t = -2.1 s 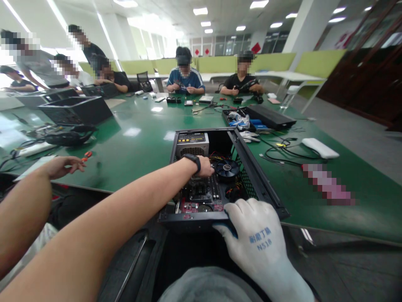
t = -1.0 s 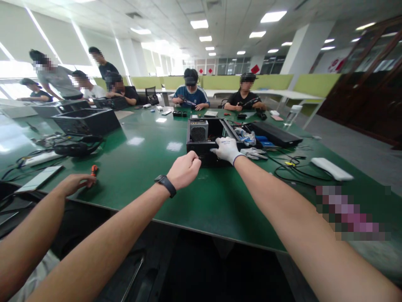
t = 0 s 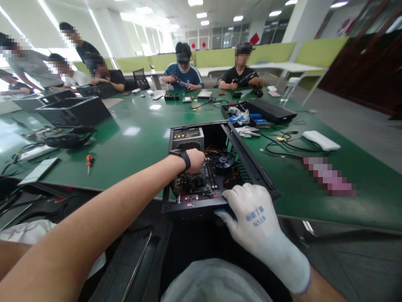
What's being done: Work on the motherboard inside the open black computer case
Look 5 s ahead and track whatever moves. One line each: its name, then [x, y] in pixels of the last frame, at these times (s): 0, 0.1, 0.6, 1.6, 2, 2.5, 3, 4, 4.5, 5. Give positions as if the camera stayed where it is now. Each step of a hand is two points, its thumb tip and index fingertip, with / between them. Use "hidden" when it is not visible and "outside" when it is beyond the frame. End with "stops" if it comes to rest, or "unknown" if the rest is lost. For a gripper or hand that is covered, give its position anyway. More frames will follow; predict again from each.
left hand: [198, 170]/[199, 168] [198, 174]/[200, 172] [195, 183]/[197, 173] [193, 180]/[196, 170] [193, 179]/[196, 169] [194, 179]/[196, 170] [194, 180]/[197, 170] [194, 181]/[197, 171] [194, 182]/[197, 173] [210, 168]/[203, 170]
right hand: [219, 209]/[225, 201] [221, 215]/[227, 206] [221, 219]/[227, 212] [221, 219]/[229, 212] [220, 219]/[228, 210] [221, 219]/[228, 209] [221, 218]/[227, 209] [221, 219]/[228, 209] [221, 218]/[228, 208] [217, 218]/[229, 211]

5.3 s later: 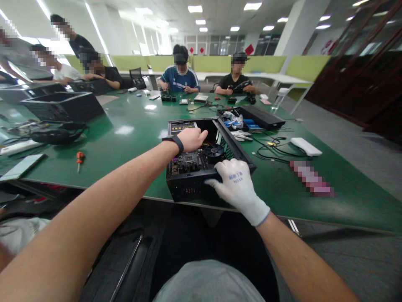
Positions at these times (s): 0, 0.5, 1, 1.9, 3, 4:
open black computer case: [206, 160] [198, 127] [203, 142] [214, 177] stops
left hand: [207, 133]/[200, 140] [191, 122]/[186, 130] [200, 130]/[196, 132] [191, 178]/[195, 172] stops
right hand: [206, 180]/[220, 175] [202, 133]/[205, 126] [203, 157]/[211, 151] [218, 220]/[225, 213] stops

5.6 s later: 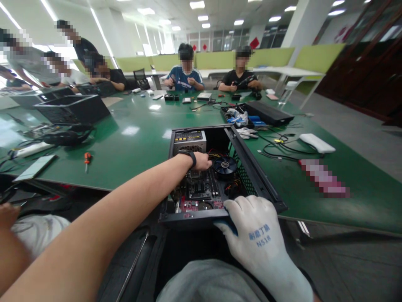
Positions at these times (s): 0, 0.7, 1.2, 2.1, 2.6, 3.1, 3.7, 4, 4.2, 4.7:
open black computer case: [215, 176] [206, 134] [203, 125] [215, 171] stops
left hand: [213, 160]/[207, 161] [197, 121]/[194, 126] [190, 122]/[187, 128] [200, 167]/[201, 165] [193, 179]/[198, 168] [193, 178]/[197, 168] [195, 176]/[197, 168] [197, 178]/[198, 168] [199, 178]/[201, 168] [198, 175]/[199, 168]
right hand: [221, 220]/[226, 211] [208, 144]/[215, 138] [206, 134]/[209, 126] [222, 208]/[227, 198] [222, 213]/[228, 204] stops

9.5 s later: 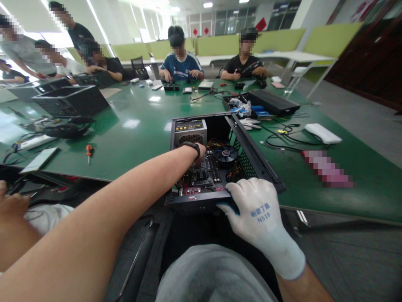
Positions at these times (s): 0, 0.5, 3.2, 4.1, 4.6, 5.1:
left hand: [195, 168]/[198, 160] [196, 167]/[198, 160] [144, 225]/[144, 227] [204, 152]/[204, 145] [197, 167]/[200, 160] [194, 168]/[199, 158]
right hand: [221, 202]/[228, 190] [221, 202]/[227, 187] [304, 236]/[300, 242] [226, 212]/[232, 182] [215, 204]/[231, 192] [215, 204]/[231, 194]

